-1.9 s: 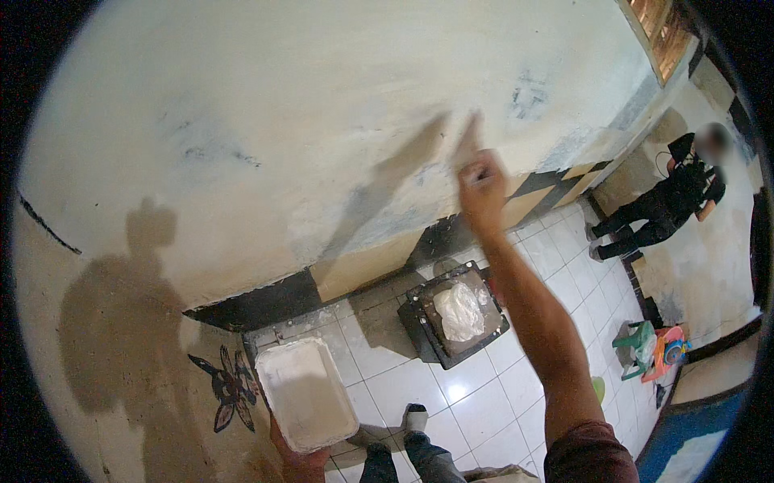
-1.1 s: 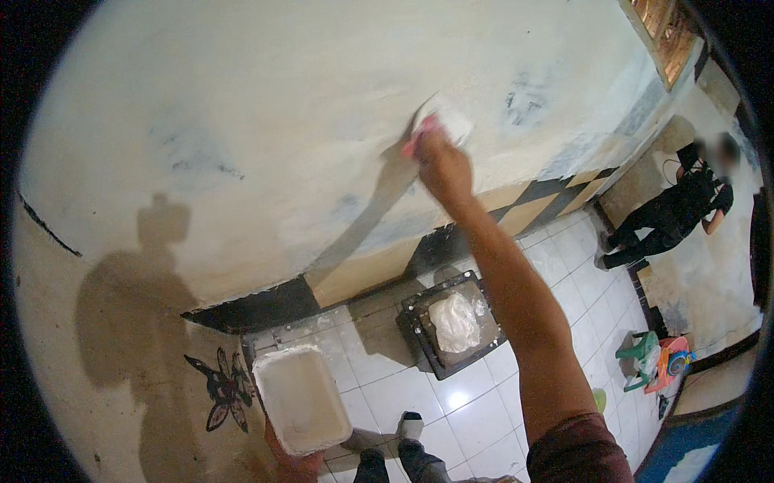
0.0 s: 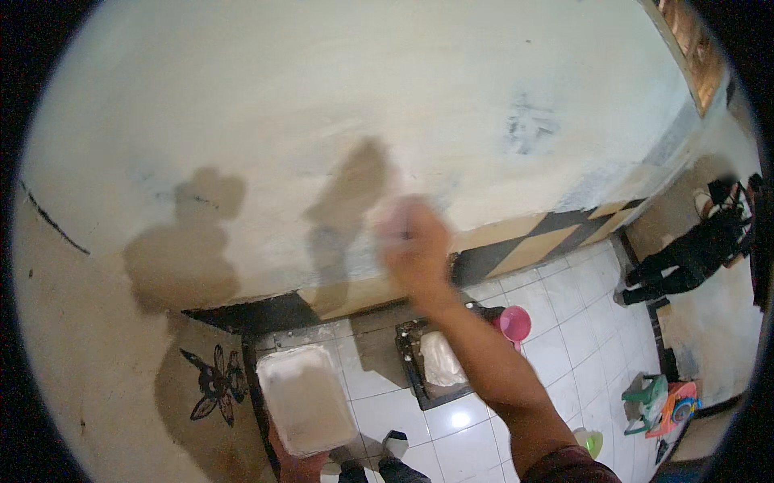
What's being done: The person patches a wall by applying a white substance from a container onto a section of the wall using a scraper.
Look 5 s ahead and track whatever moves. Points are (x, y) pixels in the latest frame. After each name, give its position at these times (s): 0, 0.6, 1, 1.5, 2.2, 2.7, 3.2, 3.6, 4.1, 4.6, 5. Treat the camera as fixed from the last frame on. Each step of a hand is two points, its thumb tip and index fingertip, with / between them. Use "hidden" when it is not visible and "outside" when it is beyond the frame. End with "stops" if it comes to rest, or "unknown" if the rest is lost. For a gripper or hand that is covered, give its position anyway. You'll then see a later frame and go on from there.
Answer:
white rectangular plastic putty container: (306, 400) (302, 403) (294, 405) (281, 403) (301, 379) (306, 385) (322, 389) (323, 392) (309, 377) (297, 380) (292, 381)
red putty-covered scraper: (393, 199) (376, 185) (459, 212) (433, 181) (372, 375) (328, 386) (320, 388) (335, 390) (372, 361) (442, 240) (428, 201)
left hand: (272, 411)/(292, 388) (273, 422)/(288, 396) (262, 411)/(283, 391) (252, 414)/(271, 396) (266, 385)/(289, 368) (272, 387)/(306, 367) (290, 387)/(319, 375) (295, 393)/(323, 380) (281, 385)/(295, 368) (266, 391)/(285, 374) (267, 392)/(286, 376)
right hand: (384, 225)/(390, 210) (370, 231)/(362, 204) (445, 238)/(451, 219) (402, 214)/(408, 214) (389, 396)/(400, 371) (346, 392)/(343, 386) (334, 394)/(326, 388) (354, 397)/(352, 391) (374, 379)/(378, 360) (424, 250)/(438, 238) (424, 226)/(421, 218)

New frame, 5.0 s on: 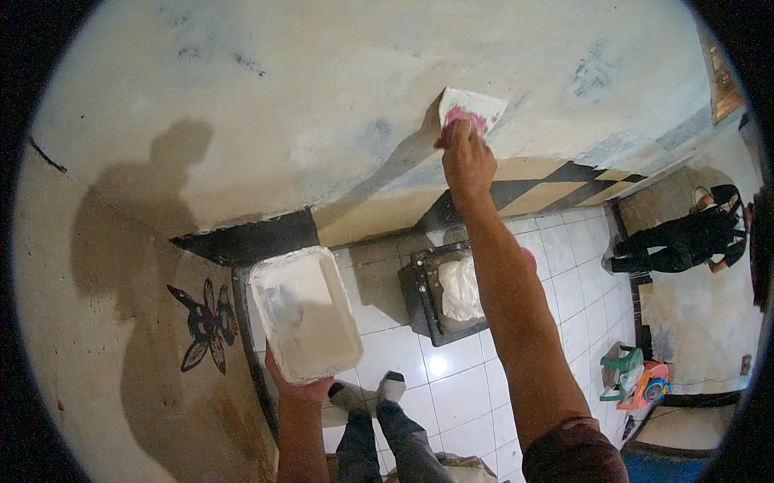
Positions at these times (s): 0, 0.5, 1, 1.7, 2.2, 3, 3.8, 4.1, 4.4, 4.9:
white rectangular plastic putty container: (305, 315) (310, 321) (319, 324) (310, 337) (318, 337) (309, 338) (298, 331) (307, 314) (316, 312) (318, 320)
red putty-covered scraper: (468, 116) (498, 99) (522, 124) (464, 124) (524, 86) (537, 123) (349, 235) (368, 301) (338, 318) (346, 315)
left hand: (274, 331)/(297, 309) (274, 344)/(300, 321) (279, 341)/(302, 310) (277, 364)/(294, 330) (281, 356)/(298, 325) (275, 355)/(293, 327) (265, 349)/(283, 321) (275, 329)/(293, 304) (272, 318)/(303, 296) (283, 323)/(312, 302)
right hand: (460, 141)/(459, 131) (466, 132)/(467, 121) (500, 130)/(508, 133) (452, 149)/(449, 130) (504, 93)/(510, 94) (521, 136)/(527, 140) (377, 239)/(374, 222) (396, 299)/(388, 282) (368, 322)/(360, 312) (370, 320)/(368, 312)

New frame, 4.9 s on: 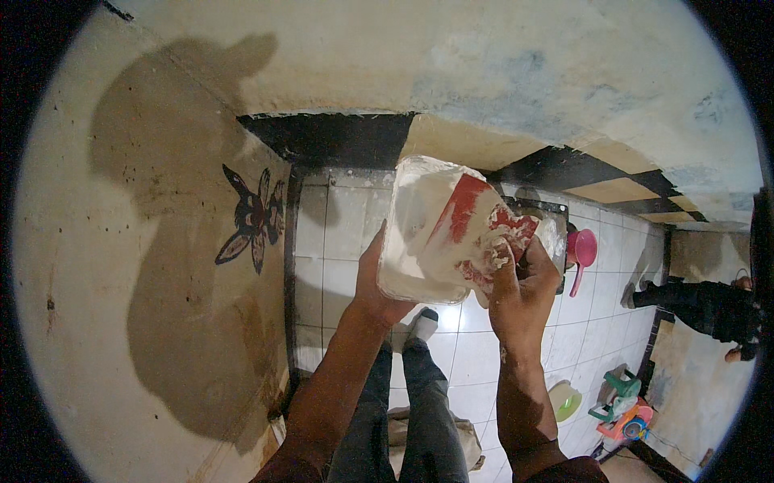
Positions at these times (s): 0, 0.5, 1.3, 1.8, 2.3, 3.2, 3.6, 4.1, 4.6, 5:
white rectangular plastic putty container: (431, 229) (428, 233) (435, 232) (436, 236) (437, 236) (439, 239) (435, 237) (442, 240) (432, 229) (417, 208)
red putty-covered scraper: (475, 232) (461, 239) (450, 243) (433, 235) (474, 234) (448, 238) (462, 243) (445, 235) (468, 227) (482, 210)
left hand: (388, 223)/(429, 207) (389, 233)/(428, 219) (395, 224)/(435, 214) (390, 230)/(427, 217) (393, 230)/(423, 219) (395, 232)/(429, 222) (390, 232)/(424, 221) (398, 233)/(431, 225) (384, 224)/(416, 217) (370, 212)/(401, 193)
right hand: (505, 244)/(498, 236) (508, 252)/(496, 232) (472, 261)/(468, 253) (452, 242)/(455, 240) (487, 237)/(488, 238) (462, 248)/(467, 252) (477, 249)/(470, 251) (457, 247)/(451, 242) (499, 246)/(486, 248) (499, 227)/(491, 221)

